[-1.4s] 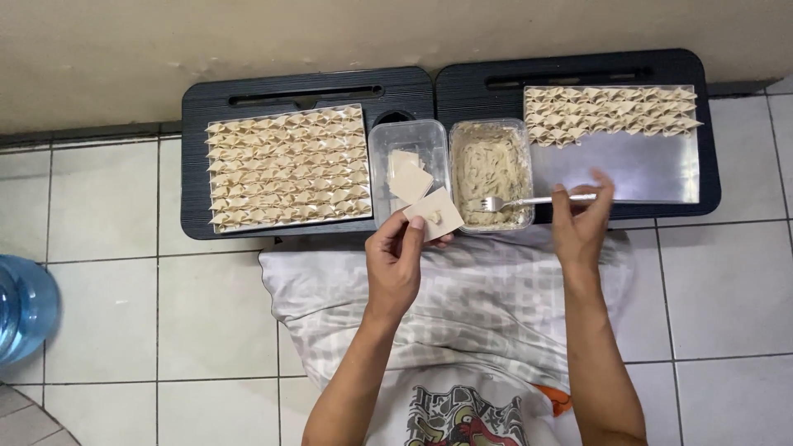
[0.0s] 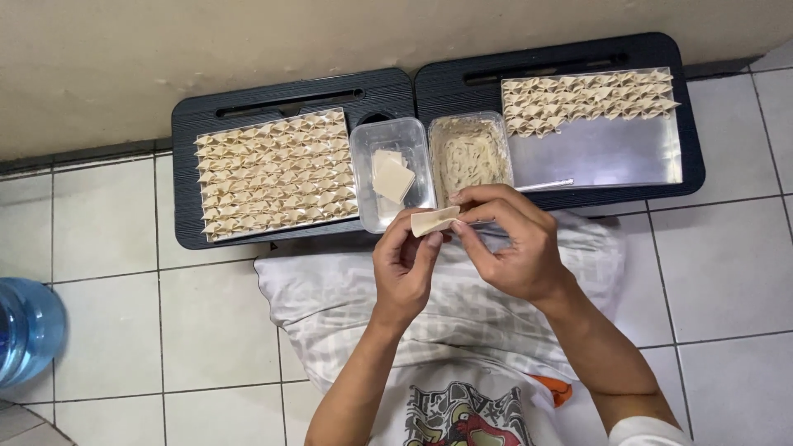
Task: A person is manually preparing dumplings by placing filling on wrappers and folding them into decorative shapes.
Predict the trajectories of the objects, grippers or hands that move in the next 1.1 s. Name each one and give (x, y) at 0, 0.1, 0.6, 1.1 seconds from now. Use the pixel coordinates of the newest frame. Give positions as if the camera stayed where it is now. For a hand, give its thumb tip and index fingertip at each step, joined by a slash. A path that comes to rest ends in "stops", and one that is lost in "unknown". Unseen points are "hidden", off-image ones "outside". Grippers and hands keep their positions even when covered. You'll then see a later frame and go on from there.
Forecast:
square dumpling wrapper with filling: (435, 221) (437, 221) (439, 230) (452, 239)
left hand: (438, 230)/(445, 218) (438, 228)/(446, 220) (442, 234)/(450, 227) (448, 245)/(460, 241)
right hand: (453, 219)/(458, 220) (452, 219)/(457, 220) (451, 223)/(454, 215) (463, 233)/(465, 221)

